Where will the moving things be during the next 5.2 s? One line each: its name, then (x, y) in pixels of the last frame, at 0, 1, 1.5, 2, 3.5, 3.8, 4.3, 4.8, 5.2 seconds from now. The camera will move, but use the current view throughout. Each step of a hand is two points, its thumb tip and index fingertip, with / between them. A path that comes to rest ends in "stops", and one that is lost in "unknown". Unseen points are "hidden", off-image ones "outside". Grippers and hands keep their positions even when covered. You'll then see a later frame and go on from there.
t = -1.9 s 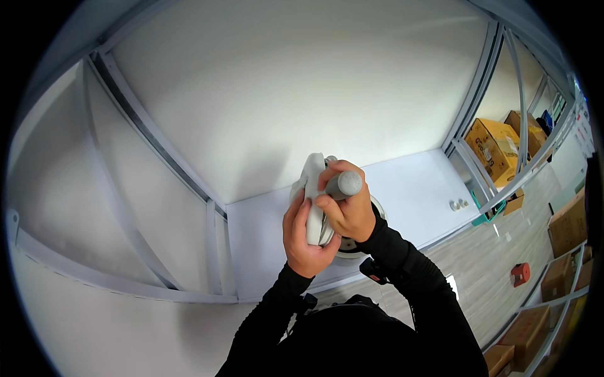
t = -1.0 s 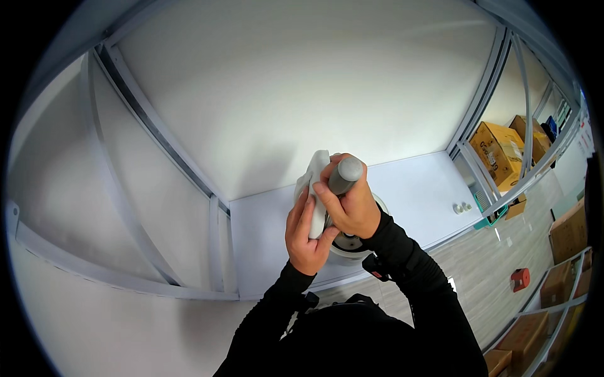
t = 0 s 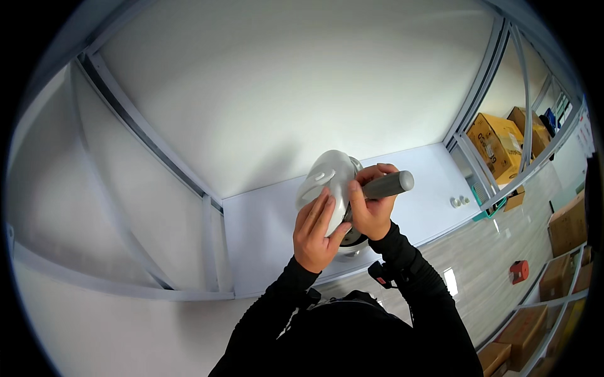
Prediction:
gray-handled screwdriver: (376, 189) (381, 192) (385, 196) (390, 189) (415, 206) (421, 212) (455, 223) (403, 221) (386, 225)
white hinged rice cooker outer lid: (325, 189) (333, 192) (330, 194) (334, 198) (288, 197) (288, 191) stops
round dimpled metal inner lid with white rim: (350, 203) (355, 202) (353, 202) (360, 207) (355, 209) (360, 213) (365, 217) (335, 191) (361, 212)
left hand: (345, 223)/(331, 196) (345, 226)/(335, 202) (338, 225)/(325, 201) (342, 225)/(331, 202) (352, 252)/(347, 226) (343, 245)/(351, 227) (339, 241)/(346, 225) (330, 227)/(322, 214) (351, 241)/(343, 231)
right hand: (349, 186)/(372, 166) (358, 187)/(370, 180) (364, 188)/(379, 179) (372, 184)/(393, 171) (402, 195)/(419, 182) (411, 201)/(425, 189) (455, 210)/(462, 197) (398, 219)/(395, 204) (379, 230)/(377, 212)

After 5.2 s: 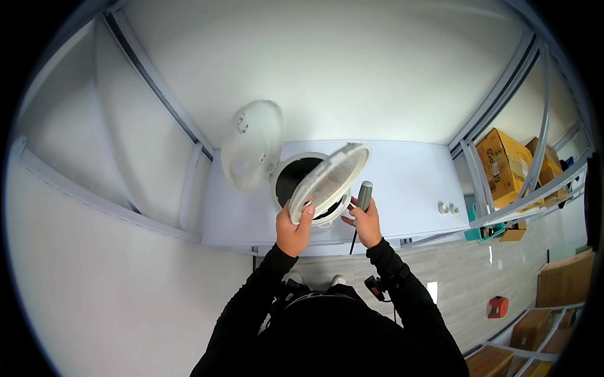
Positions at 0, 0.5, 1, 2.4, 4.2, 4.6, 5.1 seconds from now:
gray-handled screwdriver: (361, 207) (334, 232) hidden (407, 196) (455, 179) (461, 180) (454, 196)
round dimpled metal inner lid with white rim: (329, 182) (336, 202) (355, 208) (361, 229) (387, 202) stops
left hand: (311, 208)/(307, 196) (308, 223)/(308, 214) (326, 227)/(327, 220) (337, 241)/(347, 234) (384, 230)/(384, 210) stops
right hand: (352, 210)/(357, 192) (326, 218)/(322, 206) (356, 203)/(356, 187) (401, 200)/(403, 190) (452, 184)/(451, 173) (457, 187)/(456, 174) (451, 201)/(452, 189)

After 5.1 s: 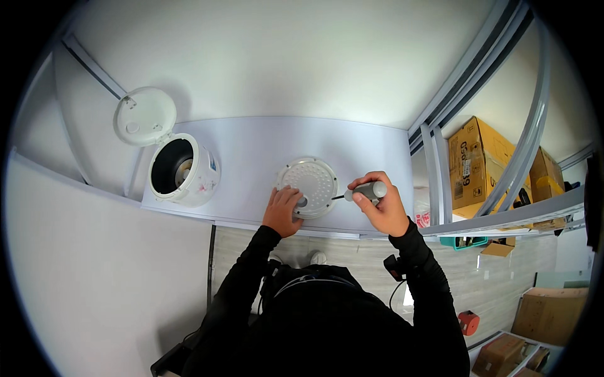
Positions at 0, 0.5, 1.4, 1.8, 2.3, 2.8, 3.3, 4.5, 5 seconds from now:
gray-handled screwdriver: (361, 192) (353, 187) (346, 193) (345, 191) (340, 191) (340, 194) (333, 209) (328, 204) (326, 201)
left hand: (299, 218)/(301, 194) (314, 216)/(312, 200) (326, 211)/(327, 205) (326, 210)/(327, 206) (327, 210)/(326, 206) (325, 210)/(324, 206) (319, 215)/(320, 210) stops
right hand: (354, 197)/(360, 182) (344, 191)/(351, 178) (338, 197)/(346, 185) (337, 196)/(344, 183) (338, 198)/(336, 174) (339, 199)/(335, 180) (334, 211)/(330, 202) (323, 205)/(326, 193) (329, 203)/(326, 183)

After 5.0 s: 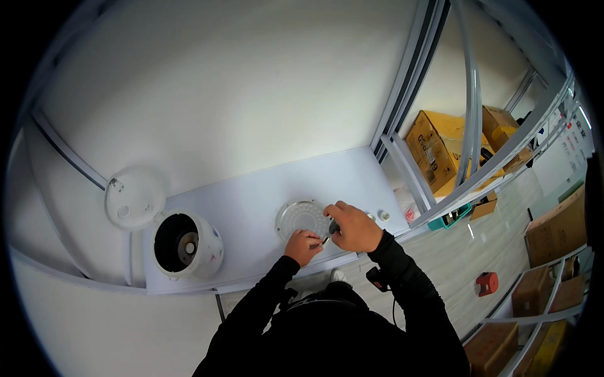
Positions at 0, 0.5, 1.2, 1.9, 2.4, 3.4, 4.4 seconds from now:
gray-handled screwdriver: (333, 229) (330, 230) (335, 230) (336, 224) (330, 227) (363, 200) (371, 196)
left hand: (321, 249)/(321, 243) (320, 249)/(320, 243) (320, 247)/(319, 243) (319, 248)/(318, 243) (318, 248)/(316, 245) (318, 233)/(316, 229) (335, 230)/(335, 229)
right hand: (335, 230)/(328, 214) (332, 233)/(327, 218) (341, 234)/(331, 219) (340, 225)/(331, 213) (334, 232)/(322, 220) (364, 202)/(360, 186) (373, 199)/(369, 184)

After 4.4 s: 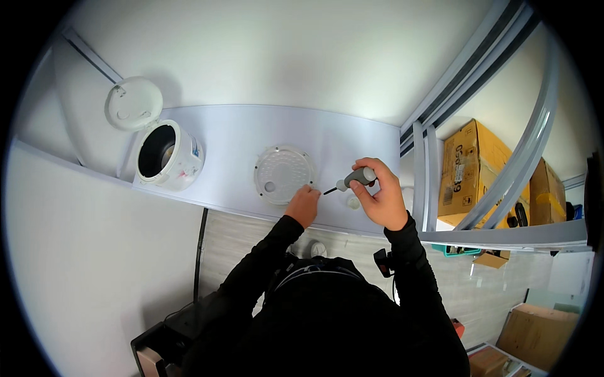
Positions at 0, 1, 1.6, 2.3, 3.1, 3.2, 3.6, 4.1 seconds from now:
gray-handled screwdriver: (353, 180) (323, 174) (328, 174) (323, 182) (323, 181) (321, 182) stops
left hand: (317, 197)/(318, 196) (292, 198)/(292, 196) (309, 198)/(310, 185) (304, 203)/(312, 193) stops
right hand: (354, 185)/(357, 165) (324, 178)/(325, 159) (326, 180)/(332, 164) (320, 186)/(324, 170) (323, 188)/(324, 171) (323, 189)/(321, 172) (323, 186)/(318, 165) (319, 185)/(316, 161)

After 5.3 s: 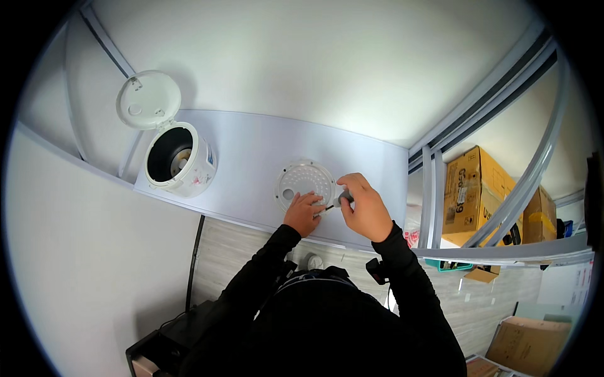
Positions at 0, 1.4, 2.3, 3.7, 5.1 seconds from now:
gray-handled screwdriver: (343, 198) (341, 198) (353, 188) (364, 185) (371, 176)
left hand: (318, 218)/(325, 209) (318, 217)/(324, 209) (324, 207)/(323, 204) (319, 204)/(319, 205) (320, 213)/(325, 201)
right hand: (341, 200)/(341, 185) (341, 204)/(340, 188) (354, 193)/(360, 172) (366, 191)/(371, 171) (371, 181)/(375, 162)

